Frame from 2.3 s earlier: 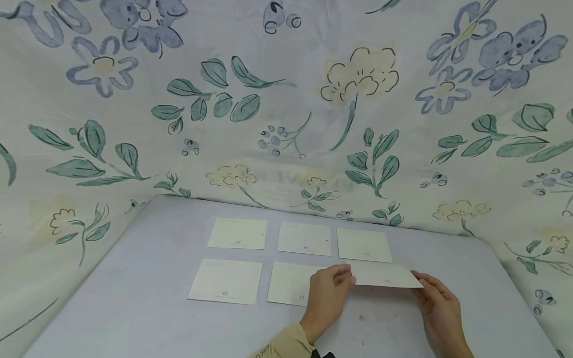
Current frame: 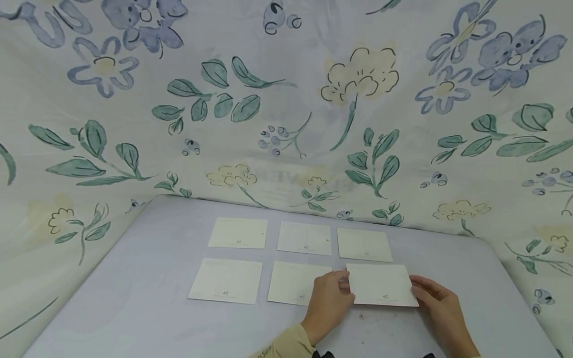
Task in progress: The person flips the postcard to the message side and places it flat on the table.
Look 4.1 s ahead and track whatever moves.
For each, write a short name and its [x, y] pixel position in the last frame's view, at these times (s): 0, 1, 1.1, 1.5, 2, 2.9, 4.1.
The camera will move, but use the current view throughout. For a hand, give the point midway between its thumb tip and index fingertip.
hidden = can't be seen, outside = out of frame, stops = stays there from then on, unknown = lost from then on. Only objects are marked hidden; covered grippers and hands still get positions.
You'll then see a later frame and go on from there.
left hand: [335, 282] [330, 285] [329, 285] [330, 287] [332, 291] [333, 295] [330, 285]
right hand: [394, 277] [387, 285] [386, 285] [386, 287] [385, 290] [384, 290] [389, 282]

